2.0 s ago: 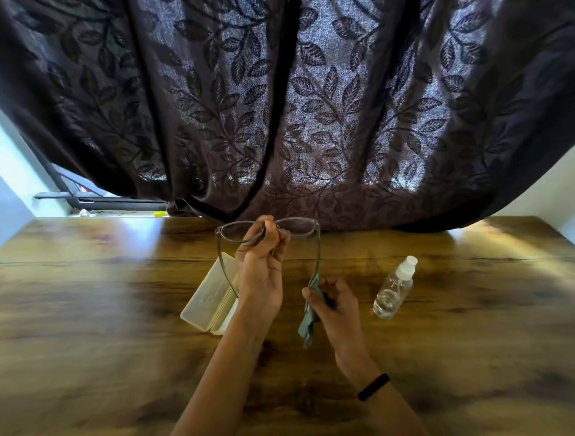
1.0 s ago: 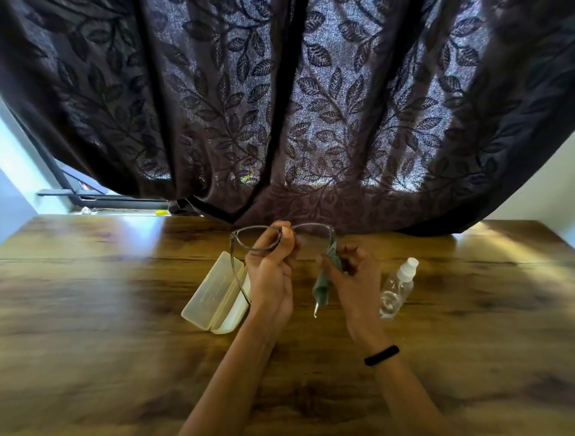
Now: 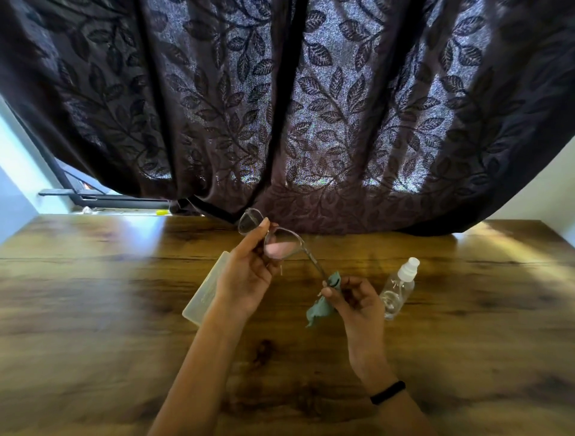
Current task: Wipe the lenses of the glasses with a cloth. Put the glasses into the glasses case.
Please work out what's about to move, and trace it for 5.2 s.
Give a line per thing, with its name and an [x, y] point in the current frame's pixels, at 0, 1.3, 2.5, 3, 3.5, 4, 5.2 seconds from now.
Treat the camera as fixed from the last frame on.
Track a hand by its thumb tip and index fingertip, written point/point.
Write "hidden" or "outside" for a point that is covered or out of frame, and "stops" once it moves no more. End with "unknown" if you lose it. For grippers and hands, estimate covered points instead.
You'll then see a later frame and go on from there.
thin-framed eyeglasses: [271, 236] [267, 249] [267, 242] [266, 245] [288, 262] [297, 291] [298, 285]
teal cleaning cloth: [323, 302] [292, 305] [299, 317] [326, 312] stops
left hand: [269, 225]/[273, 227] [277, 234]/[280, 237] [269, 229]/[276, 230] [264, 236]/[269, 230] [290, 263]/[300, 256] [257, 258]/[267, 256] [269, 279]/[275, 272]
right hand: [321, 291]/[333, 280] [293, 284]/[290, 281] [296, 305]/[297, 299] [338, 284]/[334, 279] [335, 281]/[322, 290] [338, 283]/[335, 275] [331, 277]/[331, 261]

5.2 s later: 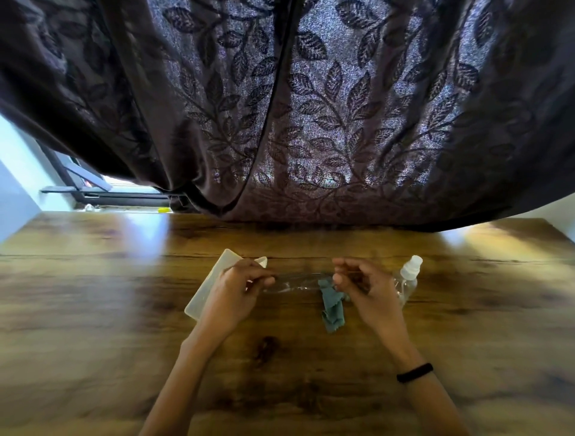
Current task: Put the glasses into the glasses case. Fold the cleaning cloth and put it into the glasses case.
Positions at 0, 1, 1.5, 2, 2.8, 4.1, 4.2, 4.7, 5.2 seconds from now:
thin-framed eyeglasses: [301, 283] [217, 281] [226, 287] [227, 290] [232, 287] [224, 277] [226, 278] [247, 296] [247, 296]
left hand: [271, 277]/[277, 270] [215, 288]/[221, 297] [237, 309]/[232, 291] [248, 334]/[229, 280] [246, 324]/[230, 271] [256, 322]/[234, 276] [253, 322]/[236, 275] [275, 305]/[260, 262] [329, 313]/[329, 295]
right hand: [333, 275]/[334, 259] [248, 246]/[246, 244] [253, 257]/[254, 256] [257, 254]/[253, 256] [263, 259]/[256, 256] [277, 249]/[269, 242] [281, 249]/[272, 242] [319, 267]/[313, 260] [341, 315]/[339, 305]

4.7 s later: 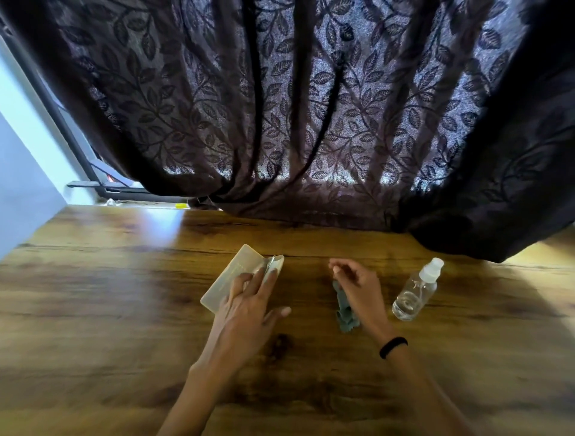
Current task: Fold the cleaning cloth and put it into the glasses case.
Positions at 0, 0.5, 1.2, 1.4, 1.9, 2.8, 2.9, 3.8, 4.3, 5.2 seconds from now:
teal cleaning cloth: [345, 309] [348, 302] [346, 285] [336, 287] [339, 301] [339, 283] [342, 291] [331, 271] [327, 297] [322, 314]
left hand: [290, 303]/[276, 259] [344, 313]/[344, 295] [323, 268]/[324, 271] [316, 258]/[323, 263] [331, 255]/[335, 260] [318, 246]/[321, 253] [321, 249]/[322, 255] [303, 244]/[302, 238] [310, 315]/[311, 309] [296, 291]/[298, 291]
right hand: [335, 266]/[328, 259] [356, 316]/[354, 305] [366, 280]/[366, 282] [365, 277]/[363, 271] [328, 276]/[336, 270] [357, 255]/[348, 260] [359, 252]/[350, 254] [370, 243]/[367, 235] [349, 317]/[351, 308] [341, 291]/[341, 294]

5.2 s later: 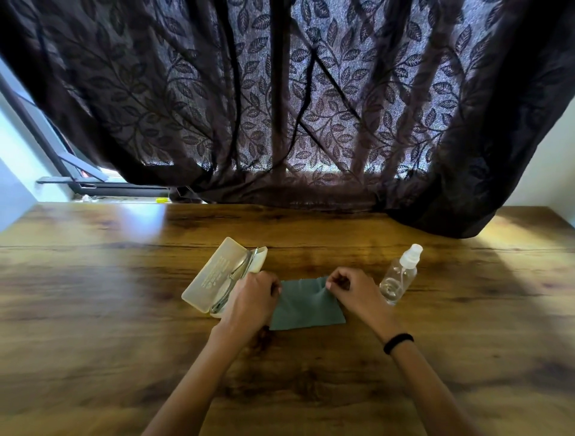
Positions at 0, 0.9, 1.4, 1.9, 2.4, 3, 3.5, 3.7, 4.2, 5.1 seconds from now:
left hand: [280, 282]/[282, 282] [278, 283]/[279, 286] [275, 275]/[278, 268] [282, 310]/[287, 305] [280, 310]/[283, 304] [274, 317]/[285, 296] [275, 300]/[281, 287] [269, 289]/[278, 281] [270, 286]/[278, 277] [276, 296]/[287, 276]
right hand: [325, 281]/[325, 283] [325, 279]/[324, 279] [326, 270]/[329, 262] [329, 303]/[330, 297] [332, 306]/[337, 305] [341, 309]/[339, 302] [334, 307]/[329, 300] [330, 282]/[327, 282] [328, 275]/[328, 274] [322, 284]/[326, 282]

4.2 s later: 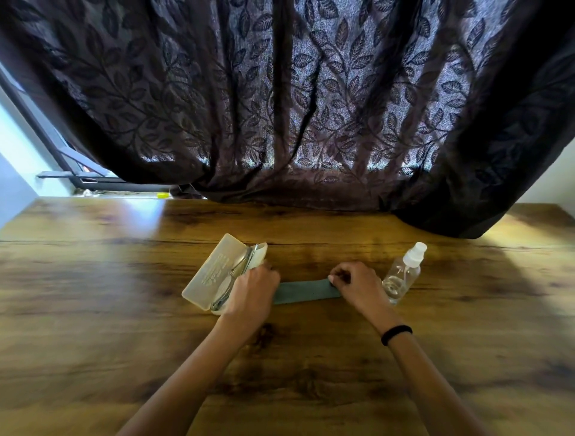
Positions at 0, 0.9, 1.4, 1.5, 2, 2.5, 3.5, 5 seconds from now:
teal cleaning cloth: [305, 291] [303, 291] [280, 295] [278, 295] [289, 292] [273, 274] [240, 276] [254, 302]
translucent plastic glasses case: [224, 273] [224, 273] [224, 273] [224, 273] [224, 273] [224, 273] [224, 273] [241, 309]
left hand: [271, 283]/[279, 274] [276, 293]/[288, 274] [262, 285]/[271, 270] [266, 289]/[274, 273] [275, 290]/[283, 277] [273, 274]/[269, 266] [233, 269]/[235, 255] [259, 273]/[256, 281]
right hand: [330, 272]/[330, 271] [324, 282]/[327, 280] [276, 274]/[273, 270] [280, 276]/[273, 270] [293, 287]/[299, 283] [278, 262]/[283, 254] [240, 258]/[247, 255] [269, 314]/[264, 294]

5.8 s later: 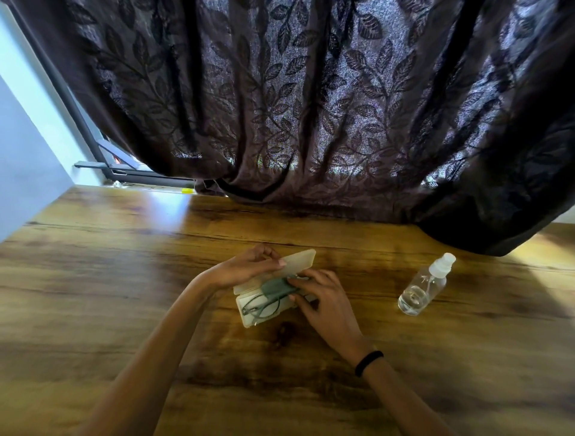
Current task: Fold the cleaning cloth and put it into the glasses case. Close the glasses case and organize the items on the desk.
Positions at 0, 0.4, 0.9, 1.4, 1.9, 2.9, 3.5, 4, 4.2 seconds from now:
translucent plastic glasses case: [273, 288] [272, 287] [272, 286] [280, 291] [287, 289] [280, 293] [284, 277] [283, 259] [285, 259]
left hand: [286, 263]/[284, 260] [284, 261]/[281, 260] [284, 261]/[281, 261] [301, 277]/[286, 262] [296, 305]/[290, 265] [267, 324]/[257, 279] [296, 313]/[273, 280] [302, 288]/[275, 254] [301, 287]/[275, 252]
right hand: [291, 293]/[289, 273] [285, 291]/[288, 273] [283, 291]/[285, 279] [325, 270]/[325, 258] [308, 288]/[312, 261] [308, 286]/[306, 268] [303, 260]/[304, 242] [300, 252]/[302, 239] [307, 255]/[307, 242]

